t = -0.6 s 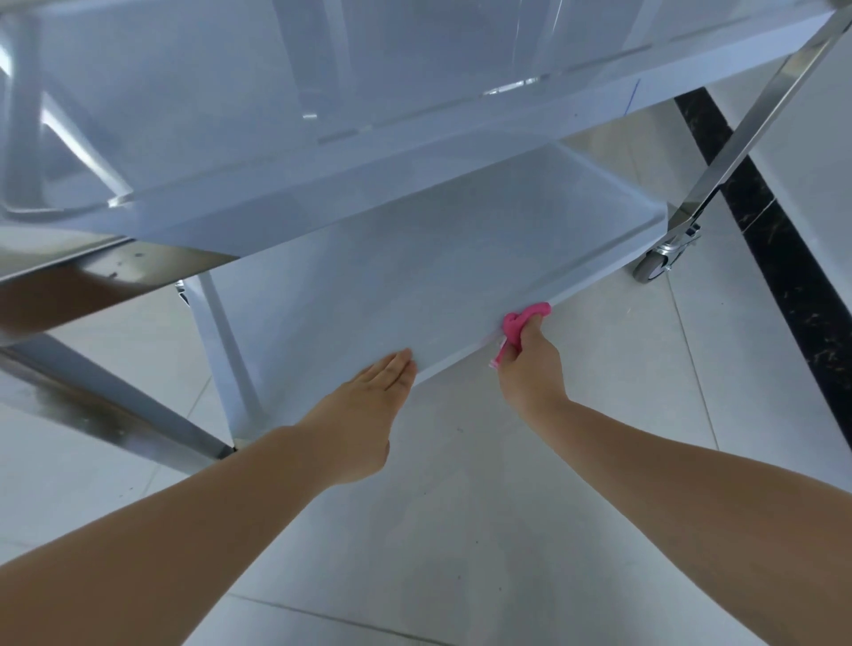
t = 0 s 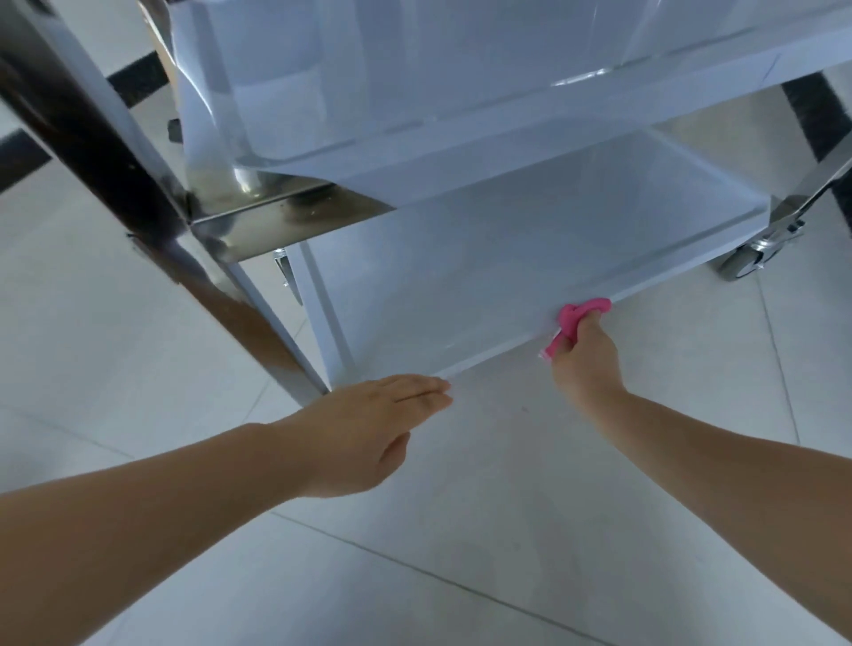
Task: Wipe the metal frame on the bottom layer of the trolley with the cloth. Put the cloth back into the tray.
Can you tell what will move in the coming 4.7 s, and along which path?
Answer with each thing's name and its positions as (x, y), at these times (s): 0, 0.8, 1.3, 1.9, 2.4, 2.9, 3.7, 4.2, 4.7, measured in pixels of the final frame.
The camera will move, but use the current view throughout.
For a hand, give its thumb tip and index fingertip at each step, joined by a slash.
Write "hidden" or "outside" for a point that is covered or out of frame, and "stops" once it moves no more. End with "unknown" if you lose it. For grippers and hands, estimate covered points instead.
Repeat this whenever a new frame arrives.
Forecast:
pink cloth: (572, 321) (529, 336) (451, 372) (343, 434) (422, 480) (686, 553) outside outside outside
left hand: (415, 422)/(460, 381) (296, 395)/(314, 380) (295, 392)/(310, 378) (296, 395)/(307, 380) (408, 475)/(404, 477) (699, 529)/(686, 525) outside outside outside
right hand: (565, 335)/(561, 320) (518, 354)/(519, 339) (445, 392)/(437, 377) (343, 437)/(339, 444) (448, 481)/(405, 452) (746, 568)/(716, 500) outside outside outside

